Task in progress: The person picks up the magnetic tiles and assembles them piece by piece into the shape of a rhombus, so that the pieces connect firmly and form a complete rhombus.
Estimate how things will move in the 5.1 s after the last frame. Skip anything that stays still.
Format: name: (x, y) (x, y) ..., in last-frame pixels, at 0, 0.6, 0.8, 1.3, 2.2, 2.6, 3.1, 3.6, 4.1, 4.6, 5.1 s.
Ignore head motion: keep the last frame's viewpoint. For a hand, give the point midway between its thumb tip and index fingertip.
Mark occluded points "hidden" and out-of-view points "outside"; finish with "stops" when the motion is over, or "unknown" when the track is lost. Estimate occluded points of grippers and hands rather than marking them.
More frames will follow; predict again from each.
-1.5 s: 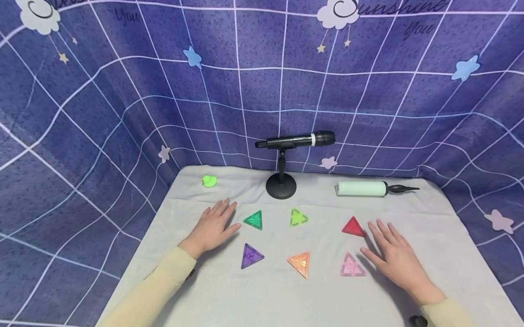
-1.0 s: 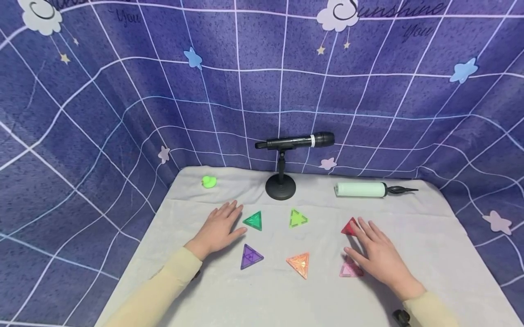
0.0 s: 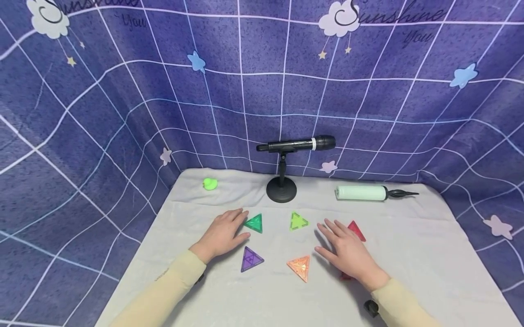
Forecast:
purple triangular magnetic tile: (251, 259) (251, 259) (251, 259) (251, 259) (247, 261) (247, 260) (249, 257) (250, 256) (252, 250) (255, 243) (255, 240)
left hand: (242, 223) (246, 221) (247, 222) (246, 224) (247, 224) (247, 224) (241, 228) (237, 232) (239, 235) (239, 238) (241, 240)
right hand: (312, 237) (290, 240) (278, 244) (252, 256) (240, 262) (240, 260) (242, 257) (244, 255) (246, 249) (248, 243) (248, 241)

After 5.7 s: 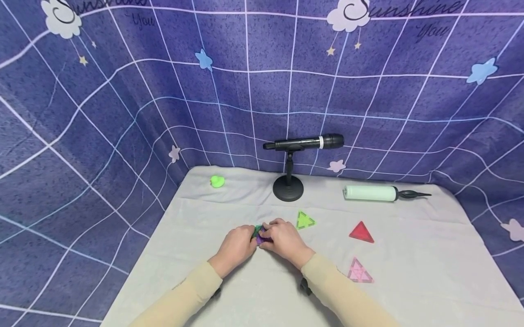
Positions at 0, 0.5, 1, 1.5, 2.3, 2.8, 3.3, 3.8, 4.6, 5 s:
right hand: (255, 240) (255, 240) (256, 241) (260, 241) (294, 218) (302, 221) (305, 225) (306, 227) (305, 230) (299, 233)

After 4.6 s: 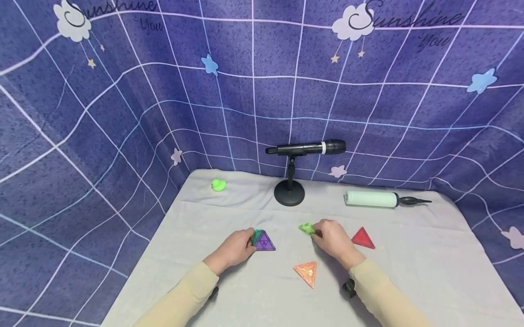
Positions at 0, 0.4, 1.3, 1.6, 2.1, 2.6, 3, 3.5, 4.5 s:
lime green triangular magnetic tile: (308, 229) (300, 229) (277, 236) (275, 235) (272, 235) stops
right hand: (307, 234) (301, 237) (280, 244) (277, 245) (273, 245) (272, 245) (268, 246) stops

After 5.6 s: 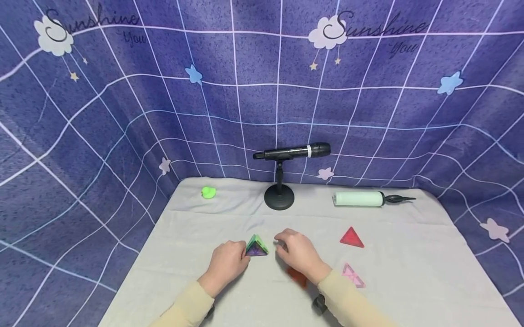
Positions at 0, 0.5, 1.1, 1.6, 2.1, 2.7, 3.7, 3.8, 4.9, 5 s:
orange triangular magnetic tile: (299, 277) (299, 277) (299, 277) (300, 275) (300, 275) (298, 274) (295, 265) (295, 262) (293, 255) (293, 255)
red triangular magnetic tile: (352, 238) (352, 238) (351, 238) (351, 238) (350, 239) (350, 238) (346, 241) (343, 242) (319, 254) (317, 255)
left hand: (239, 257) (260, 266) (284, 272) (286, 273) (286, 273) (284, 272) (280, 270) (280, 269) (281, 262) (281, 262)
right hand: (271, 242) (293, 237) (323, 233) (339, 234) (340, 236) (340, 236) (335, 238) (333, 240) (309, 251) (307, 252)

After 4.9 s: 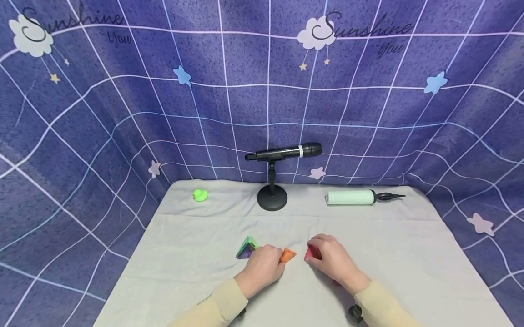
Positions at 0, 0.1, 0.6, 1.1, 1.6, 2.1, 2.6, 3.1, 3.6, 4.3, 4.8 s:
red triangular magnetic tile: (312, 253) (311, 254) (301, 256) stops
right hand: (302, 251) (300, 252) (291, 253) (286, 254) (284, 252) (284, 251) (285, 252) (287, 253) (288, 253) (313, 257) (329, 266)

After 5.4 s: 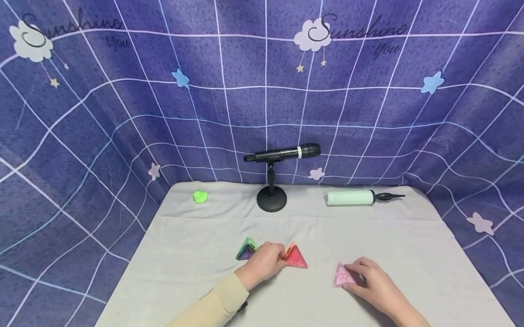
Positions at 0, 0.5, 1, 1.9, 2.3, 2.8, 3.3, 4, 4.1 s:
pink triangular magnetic tile: (343, 276) (343, 276) (341, 275) (340, 272) (336, 268) (330, 266) (322, 263) (312, 258) (311, 257)
right hand: (339, 276) (339, 277) (340, 275) (341, 274) (336, 275) (331, 274) (321, 272) (312, 267) (311, 266)

